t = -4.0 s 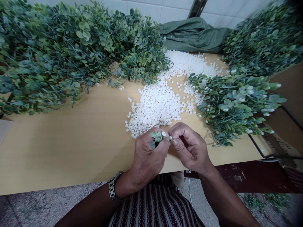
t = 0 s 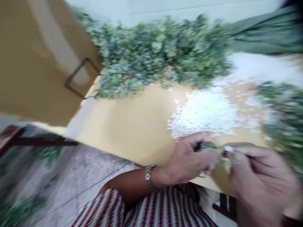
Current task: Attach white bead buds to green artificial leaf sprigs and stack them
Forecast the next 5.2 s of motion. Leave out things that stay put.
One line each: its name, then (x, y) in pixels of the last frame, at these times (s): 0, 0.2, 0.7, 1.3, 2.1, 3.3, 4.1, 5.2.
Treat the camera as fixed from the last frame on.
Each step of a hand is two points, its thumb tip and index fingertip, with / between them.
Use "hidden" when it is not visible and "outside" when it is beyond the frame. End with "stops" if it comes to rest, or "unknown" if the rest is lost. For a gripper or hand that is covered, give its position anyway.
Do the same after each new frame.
green leaf sprig with white buds: (208, 151) (215, 150) (219, 152) (216, 151) (216, 148) (218, 149) (224, 159) (251, 157)
left hand: (229, 158)/(222, 156) (229, 149)/(223, 150) (228, 148)/(222, 151) (224, 154)/(231, 162) (223, 150)/(226, 158) (230, 152)/(230, 159) (232, 151)/(231, 156) (230, 134)/(238, 133)

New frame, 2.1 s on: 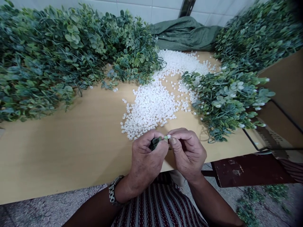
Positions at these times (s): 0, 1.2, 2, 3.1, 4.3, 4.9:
green leaf sprig with white buds: (158, 142) (161, 142) (165, 149) (179, 140) hidden hidden
left hand: (164, 141)/(166, 148) (169, 141)/(169, 146) (170, 139)/(169, 144) (159, 127)/(169, 122) (108, 137)/(117, 137) (55, 126)/(68, 126)
right hand: (172, 140)/(171, 141) (172, 139)/(172, 140) (172, 141)/(170, 141) (189, 135)/(189, 133) (180, 120)/(176, 117) (81, 64)/(88, 65)

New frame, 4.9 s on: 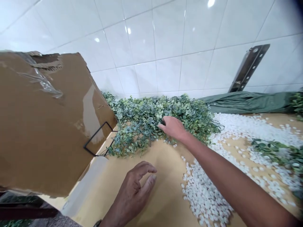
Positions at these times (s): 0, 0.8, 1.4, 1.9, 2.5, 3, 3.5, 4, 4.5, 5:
round-leaved green sprig: hidden (149, 162) (153, 184) (173, 200) (147, 217) (154, 208) outside outside outside outside
small green leaf sprig: hidden (157, 159) (169, 178) (204, 178) (182, 177) (162, 167) stops
left hand: (154, 174)/(159, 177) (136, 161)/(132, 151) (140, 180)/(141, 181) (163, 198)/(163, 196) (142, 202)/(142, 202) (150, 194)/(146, 198) outside/(222, 221) outside outside outside
right hand: (161, 126)/(163, 125) (158, 160)/(158, 157) (181, 185)/(174, 174) (191, 188)/(186, 177) (175, 161)/(175, 166) (172, 196)/(168, 187) outside outside/(251, 221) (262, 218)/(257, 222) outside

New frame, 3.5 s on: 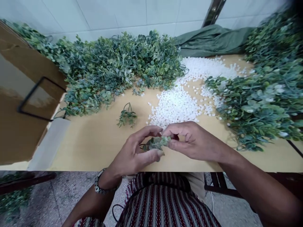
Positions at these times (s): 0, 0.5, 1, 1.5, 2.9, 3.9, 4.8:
round-leaved green sprig: (155, 144) (160, 143) (164, 147) (169, 152) (178, 153) (177, 153) (182, 154)
left hand: (160, 149)/(162, 133) (165, 135)/(169, 139) (172, 133)/(170, 134) (178, 137)/(173, 137) (183, 140)/(182, 147) (183, 142)/(182, 147) (191, 146)/(187, 153)
right hand: (169, 141)/(167, 146) (187, 133)/(182, 128) (191, 127)/(188, 130) (189, 134)/(190, 138) (188, 142)/(188, 144) (190, 142)/(188, 145) (193, 141)/(191, 140)

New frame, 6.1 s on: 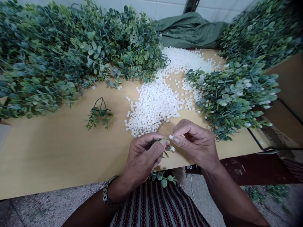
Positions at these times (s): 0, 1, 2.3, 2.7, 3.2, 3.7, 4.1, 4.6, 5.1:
round-leaved green sprig: (162, 163) (163, 157) (166, 157) (166, 159) (164, 161) (157, 153) (152, 146) (137, 144) (142, 148)
white bead bud: (171, 137) (168, 137) (169, 138) (171, 140) (168, 137) (139, 134) (141, 145) (127, 136) (132, 138)
left hand: (168, 141)/(169, 146) (165, 139)/(167, 147) (166, 140)/(169, 149) (170, 142)/(174, 154) (169, 140)/(169, 144) (160, 138)/(150, 137) (165, 147)/(163, 142) (149, 134)/(145, 137) (156, 137)/(153, 140)
right hand: (171, 139)/(173, 142) (170, 140)/(169, 142) (171, 143)/(169, 143) (174, 144)/(171, 146) (178, 144)/(176, 139) (169, 153)/(167, 149) (162, 143)/(161, 141) (171, 119)/(168, 122) (171, 124)/(171, 128)

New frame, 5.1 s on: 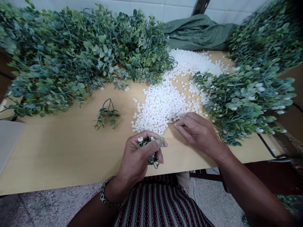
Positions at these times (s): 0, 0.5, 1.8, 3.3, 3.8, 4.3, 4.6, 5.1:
round-leaved green sprig: (151, 150) (160, 154) (162, 152) hidden hidden hidden hidden hidden
small green leaf sprig: (107, 116) (107, 116) (107, 116) (106, 118) (118, 129) (118, 152) (118, 167) (86, 156)
white bead bud: (141, 139) (149, 143) (153, 141) hidden hidden hidden hidden hidden
white bead bud: (176, 125) (176, 140) (173, 142) hidden hidden hidden hidden hidden
white bead bud: hidden hidden hidden hidden (96, 130) (96, 130) (96, 130) (104, 135)
left hand: (165, 140)/(162, 143) (175, 143)/(169, 144) (174, 142)/(171, 145) (104, 127)/(99, 119) (102, 144)/(103, 137) (138, 155)/(152, 152) (123, 159)/(121, 151) (82, 153)/(85, 148)
right hand: (178, 126)/(178, 131) (176, 141)/(178, 144) (175, 145)/(173, 146) unknown

